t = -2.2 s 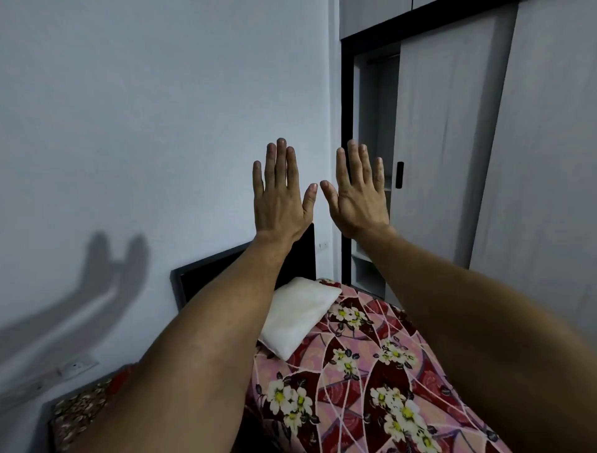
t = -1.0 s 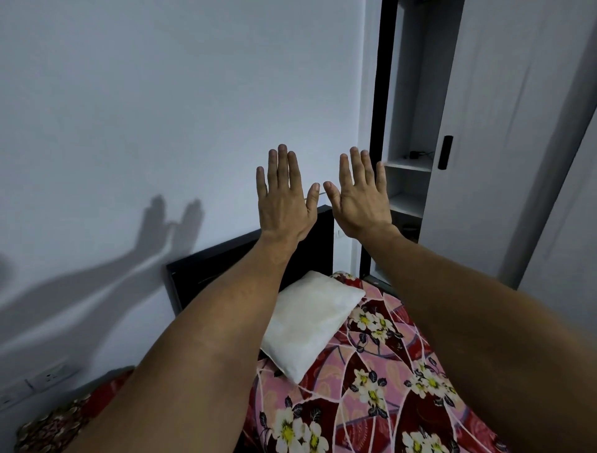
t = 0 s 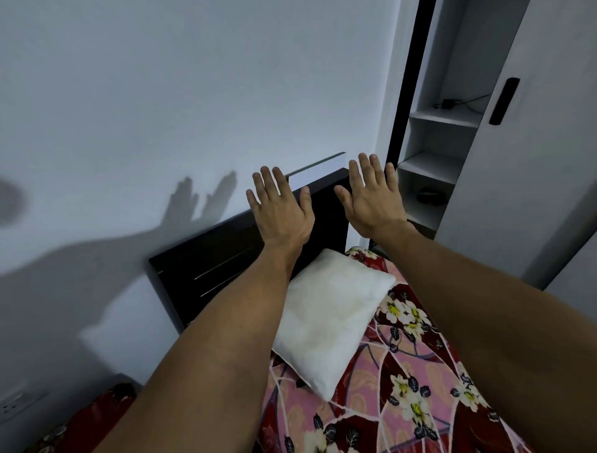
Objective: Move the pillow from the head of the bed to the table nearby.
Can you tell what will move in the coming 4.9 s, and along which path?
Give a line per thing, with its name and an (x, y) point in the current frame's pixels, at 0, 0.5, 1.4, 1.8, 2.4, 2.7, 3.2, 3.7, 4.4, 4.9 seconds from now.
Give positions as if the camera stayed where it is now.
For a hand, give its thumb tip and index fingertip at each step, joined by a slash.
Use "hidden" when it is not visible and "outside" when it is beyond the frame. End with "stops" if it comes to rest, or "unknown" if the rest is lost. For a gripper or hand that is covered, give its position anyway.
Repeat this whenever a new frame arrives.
white pillow: (326, 316) (326, 316) (326, 316) (324, 308) (323, 303) (323, 293) (357, 263) (450, 270) outside hidden
left hand: (302, 190)/(272, 173) (290, 234)/(267, 232) (302, 273)/(290, 270) (303, 278)/(291, 278) (306, 272)/(295, 274) (309, 255)/(297, 258) (344, 211)/(329, 213) (445, 179)/(418, 179) outside unknown
right hand: (339, 186)/(355, 159) (329, 213)/(339, 197) (343, 286)/(356, 280) (354, 309)/(363, 312) (356, 296)/(365, 308) (363, 285)/(371, 299) (414, 256)/(423, 274) (569, 268)/(578, 299) unknown

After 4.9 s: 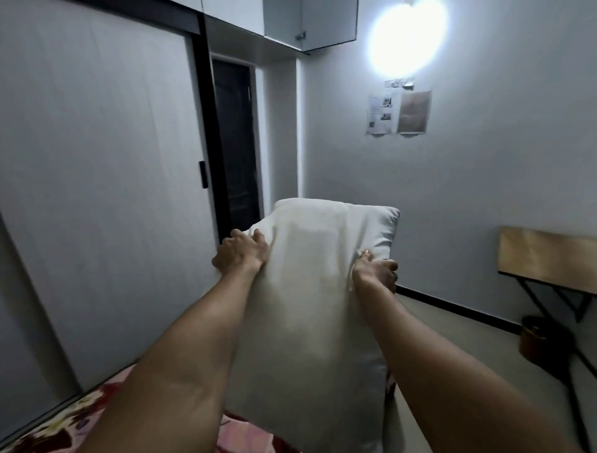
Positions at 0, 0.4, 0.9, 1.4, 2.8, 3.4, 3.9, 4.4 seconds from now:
white pillow: (308, 313) (399, 302) (452, 282) (484, 262) (538, 233) (549, 238) (561, 249) (560, 253)
left hand: (255, 231)/(237, 241) (347, 220)/(327, 229) (407, 206)/(390, 215) (444, 198)/(431, 206) (508, 197)/(497, 202) (517, 208)/(509, 213) (528, 221)/(518, 226) (530, 228)/(518, 232)
right hand: (370, 252)/(388, 270) (465, 244)/(485, 263) (523, 238)/(544, 259) (557, 226)/(575, 243) (594, 210)/outside (594, 219)/outside (596, 228)/outside (591, 236)/outside

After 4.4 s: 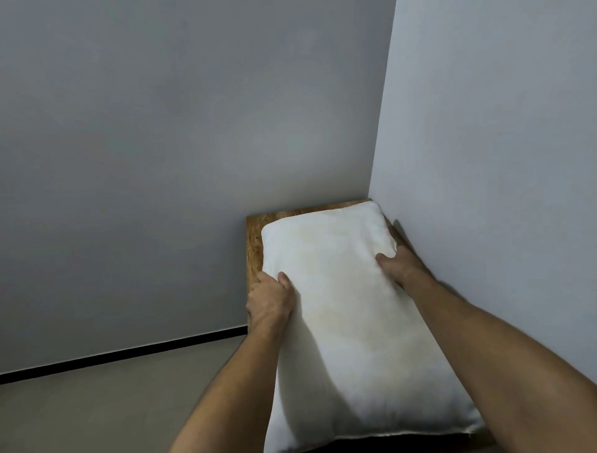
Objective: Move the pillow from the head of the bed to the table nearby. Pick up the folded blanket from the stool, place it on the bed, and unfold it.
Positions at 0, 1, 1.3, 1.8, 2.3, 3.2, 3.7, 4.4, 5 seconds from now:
white pillow: (347, 322) (327, 355) (327, 355) (327, 355) (327, 355) hidden hidden hidden hidden
left hand: (279, 274)/(262, 281) (262, 202)/(245, 209) (163, 184)/(148, 190) outside unknown
right hand: (376, 254)/(397, 240) (308, 200)/(321, 189) (213, 190)/(241, 170) outside unknown

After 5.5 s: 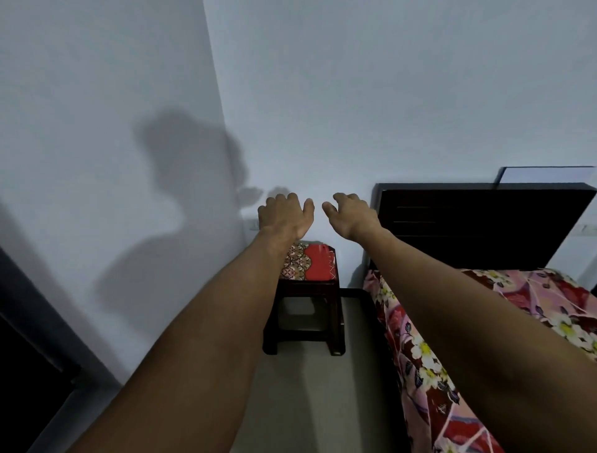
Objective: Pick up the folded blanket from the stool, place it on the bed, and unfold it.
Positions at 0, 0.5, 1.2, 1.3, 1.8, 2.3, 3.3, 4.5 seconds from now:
red patterned folded blanket: (306, 262) (306, 262) (306, 262) (306, 262) (306, 262) (303, 261) (305, 259) (449, 193)
left hand: (307, 200)/(289, 203) (293, 197)/(282, 200) (293, 209)/(286, 215) (291, 215)/(285, 221) (290, 238)/(284, 246) (288, 254)/(275, 250) (291, 242)/(284, 253) (431, 148)/(418, 169)
right hand: (327, 202)/(336, 200) (309, 201)/(318, 201) (312, 214)/(317, 217) (313, 218)/(318, 222) (309, 241)/(316, 241) (315, 255)/(332, 256) (315, 251)/(326, 255) (482, 179)/(502, 202)

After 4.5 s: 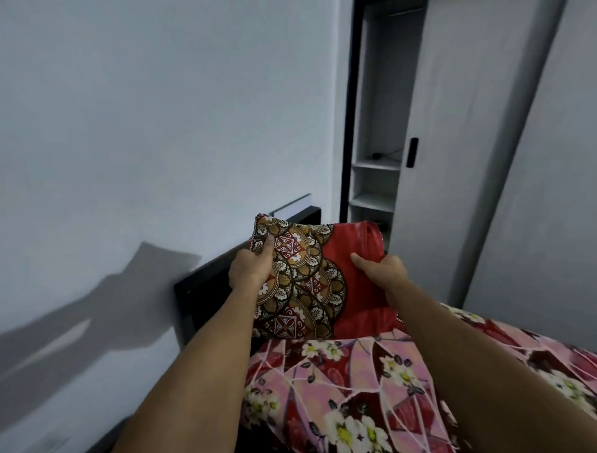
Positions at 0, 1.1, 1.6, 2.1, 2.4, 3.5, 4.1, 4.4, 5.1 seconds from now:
red patterned folded blanket: (319, 280) outside outside hidden hidden hidden hidden hidden hidden
left hand: (271, 237)/(266, 266) outside outside unknown
right hand: (348, 254)/(367, 267) outside unknown

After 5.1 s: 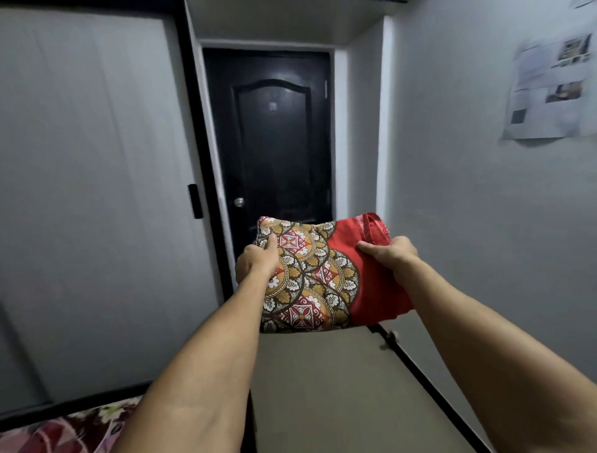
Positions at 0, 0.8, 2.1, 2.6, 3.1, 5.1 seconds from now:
red patterned folded blanket: (328, 275) (136, 291) (63, 364) (67, 378) (99, 439) outside
left hand: (272, 235)/(264, 264) (50, 285)/(56, 318) outside outside outside outside
right hand: (353, 242)/(377, 253) (148, 257)/(165, 260) (56, 323)/(71, 321) (61, 337)/(75, 335) (88, 400)/(100, 397) outside

